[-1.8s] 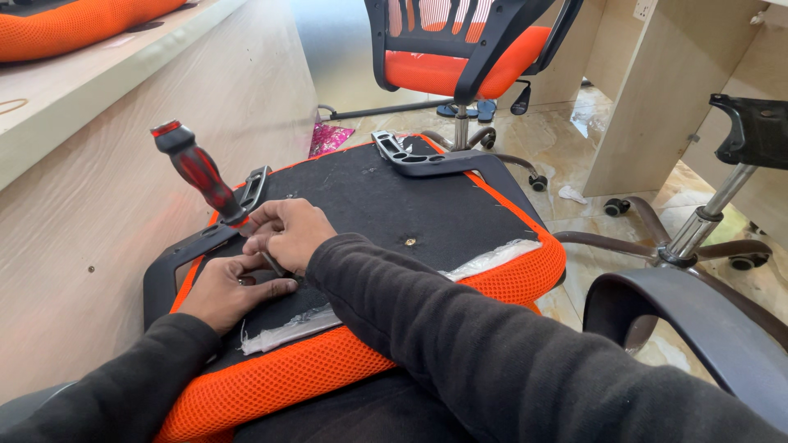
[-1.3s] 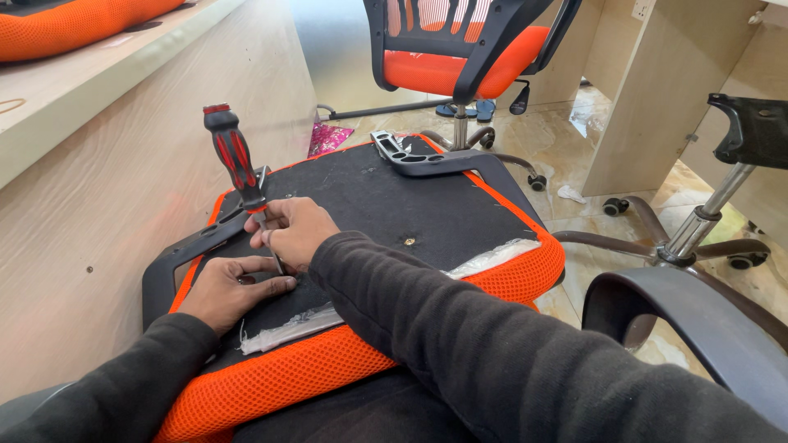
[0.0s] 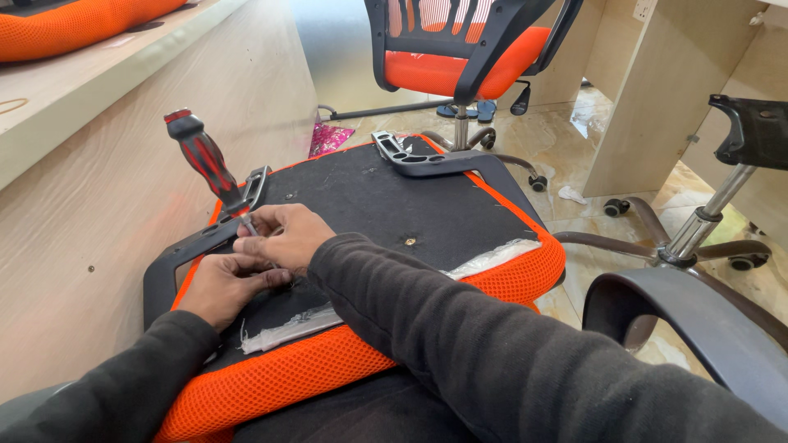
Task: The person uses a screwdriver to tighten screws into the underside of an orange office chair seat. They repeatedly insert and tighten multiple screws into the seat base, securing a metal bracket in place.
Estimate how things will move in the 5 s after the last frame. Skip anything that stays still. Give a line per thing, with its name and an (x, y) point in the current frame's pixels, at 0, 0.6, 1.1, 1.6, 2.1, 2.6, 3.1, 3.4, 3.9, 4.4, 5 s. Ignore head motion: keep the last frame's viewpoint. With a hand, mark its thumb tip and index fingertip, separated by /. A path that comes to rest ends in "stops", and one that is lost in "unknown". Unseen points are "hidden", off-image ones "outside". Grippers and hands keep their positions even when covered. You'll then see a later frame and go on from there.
red and black screwdriver: (227, 194) (228, 195) (226, 193) (223, 193) (228, 191) (230, 188) (218, 201) (229, 189) (232, 184) (225, 185) (237, 177)
left hand: (282, 276)/(285, 273) (281, 279)/(282, 273) (282, 278)/(287, 269) (281, 276)/(283, 275) (278, 276)/(278, 270) (271, 268)/(277, 254) (270, 269)/(274, 257) (274, 268)/(277, 262) (275, 269)/(278, 256) (271, 263)/(273, 255) (274, 265)/(281, 261)
right hand: (244, 244)/(248, 234) (258, 236)/(255, 222) (257, 232)/(249, 222) (244, 239)/(246, 228) (252, 239)/(249, 228) (258, 231)/(253, 217) (254, 238)/(252, 225) (246, 237)/(248, 228) (250, 229)/(255, 214) (252, 224)/(249, 212) (253, 222)/(247, 216)

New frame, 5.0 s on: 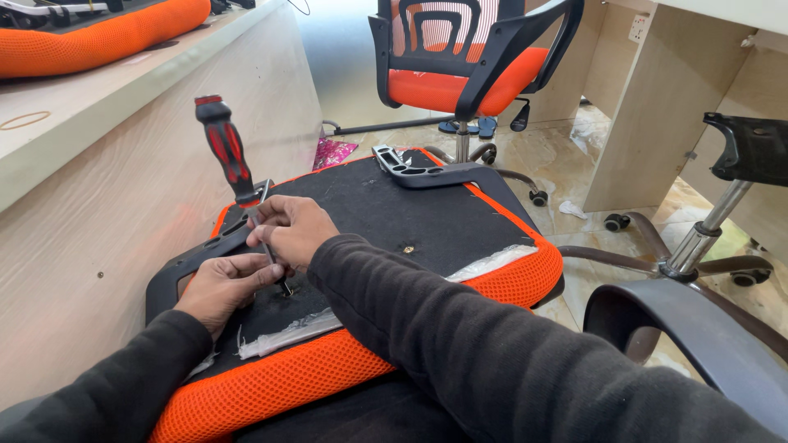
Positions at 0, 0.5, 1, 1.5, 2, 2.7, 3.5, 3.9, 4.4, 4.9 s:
red and black screwdriver: (243, 187) (237, 189) (230, 189) (241, 188) (230, 248) (219, 251) (222, 249) (215, 247) (213, 241) (223, 243)
black bolt: hidden hidden hidden hidden hidden hidden hidden hidden (226, 279) (235, 292)
left hand: (277, 273)/(284, 269) (286, 289)/(290, 278) (286, 293)/(293, 273) (294, 297)/(285, 275) (267, 261)/(271, 252) (237, 239)/(245, 257) (239, 237)/(244, 262) (222, 231)/(238, 254) (198, 225)/(228, 234) (206, 234)/(235, 240)
right hand: (257, 230)/(251, 225) (249, 233)/(240, 224) (240, 231)/(240, 222) (256, 232)/(242, 226) (286, 251)/(270, 244) (269, 299)/(274, 279) (279, 289)/(270, 286) (267, 269)/(272, 267) (244, 273)/(261, 263) (223, 280)/(242, 268)

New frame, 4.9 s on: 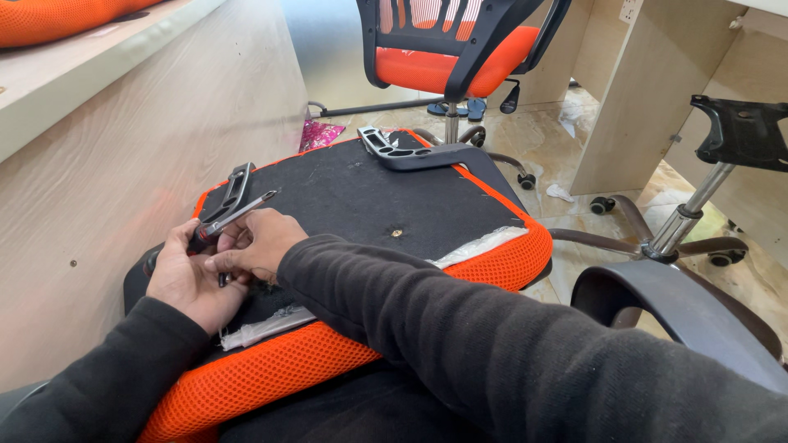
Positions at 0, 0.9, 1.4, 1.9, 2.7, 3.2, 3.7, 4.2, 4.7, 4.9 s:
red and black screwdriver: (209, 229) (212, 236) (211, 239) (208, 236) (206, 239) (194, 240) (193, 243) (187, 241) (179, 238) (175, 239)
silver screw: hidden hidden (238, 260) hidden hidden hidden hidden (267, 261) (267, 264) (265, 256)
black bolt: (223, 279) (235, 279) (246, 277) (239, 270) (217, 277) (212, 275) (208, 272) (205, 268) (201, 269) (197, 269)
left hand: (191, 220)/(221, 226) (201, 222)/(226, 225) (199, 227)/(223, 227) (196, 224)/(225, 225) (196, 226)/(213, 236) (188, 232)/(204, 240) (186, 224)/(209, 238) (180, 220)/(196, 237) (171, 217)/(189, 234) (164, 217)/(183, 235)
right hand: (210, 267)/(229, 255) (228, 268)/(242, 239) (241, 267)/(240, 231) (240, 259)/(245, 237) (227, 280)/(215, 252) (253, 265)/(216, 241) (275, 249)/(274, 242) (263, 274)/(256, 267) (249, 293)/(264, 267) (253, 278)/(262, 270)

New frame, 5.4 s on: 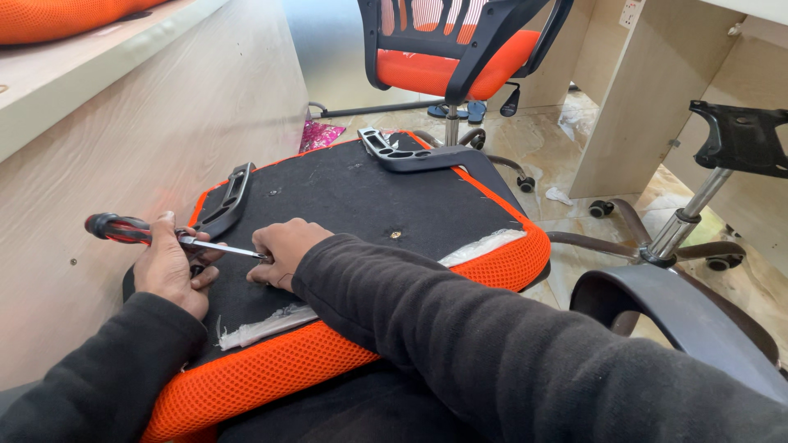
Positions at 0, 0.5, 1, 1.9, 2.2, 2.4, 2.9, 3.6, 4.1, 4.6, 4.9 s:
red and black screwdriver: (175, 237) (175, 236) (175, 231) (218, 196) (227, 171) (229, 170) (230, 177) (209, 180) (196, 185) (207, 180) (213, 180)
silver screw: (268, 260) (269, 260) (269, 280) stops
left hand: (163, 217)/(184, 235) (164, 214)/(188, 233) (170, 200)/(195, 229) (176, 199)/(208, 210) (204, 225)/(218, 225) (214, 227)/(229, 232) (261, 253)/(260, 252) (256, 264)/(257, 251) (258, 265)/(265, 255) (261, 269)/(268, 266) (262, 267)/(261, 259)
right hand: (249, 280)/(265, 266) (249, 289)/(275, 268) (241, 276)/(258, 260) (246, 227)/(246, 220) (239, 211)/(233, 209) (238, 211)/(230, 208) (225, 228)/(250, 216) (224, 226)/(225, 222) (228, 226)/(228, 218) (227, 223)/(215, 229) (232, 230)/(237, 227)

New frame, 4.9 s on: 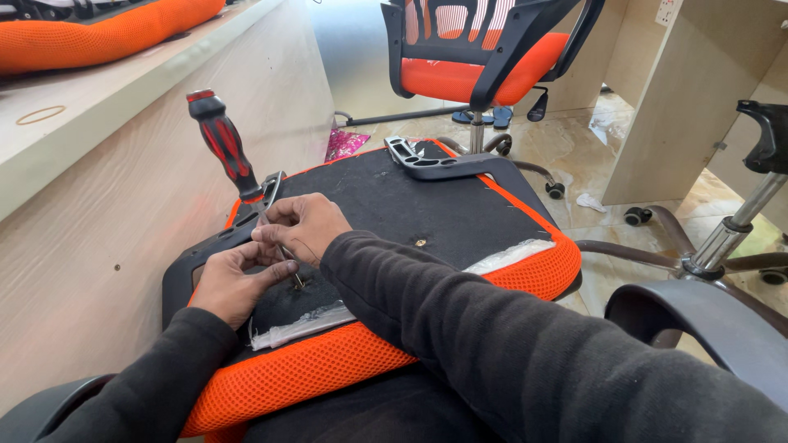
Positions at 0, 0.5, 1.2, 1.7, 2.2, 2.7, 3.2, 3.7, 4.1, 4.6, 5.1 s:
right hand: (263, 233)/(268, 230) (264, 235)/(263, 227) (264, 230)/(262, 222) (264, 229)/(266, 222) (262, 227)/(264, 221) (261, 223)/(260, 213) (264, 230)/(264, 219) (263, 226)/(261, 222) (265, 226)/(264, 220) (268, 232)/(275, 221) (265, 231)/(264, 223)

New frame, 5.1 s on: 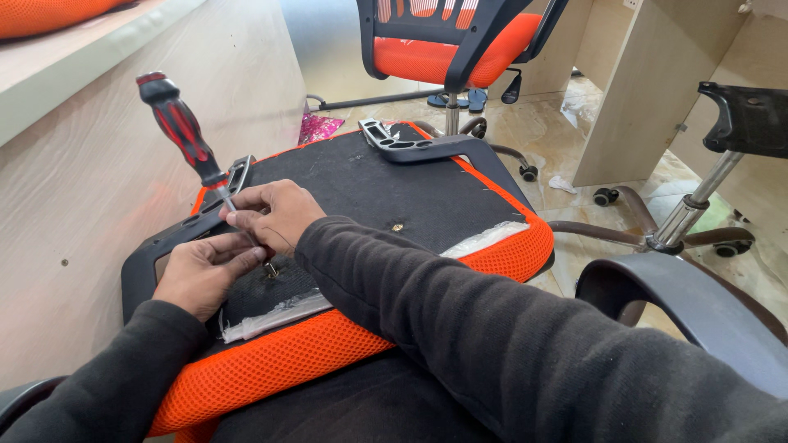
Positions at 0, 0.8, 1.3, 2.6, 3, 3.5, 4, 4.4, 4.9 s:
left hand: (260, 254)/(263, 243) (264, 259)/(262, 249) (266, 260)/(266, 251) (263, 261)/(260, 256) (267, 261)/(264, 255) (269, 262)/(270, 256) (271, 268)/(269, 263) (270, 265)/(267, 260) (269, 263)/(272, 254)

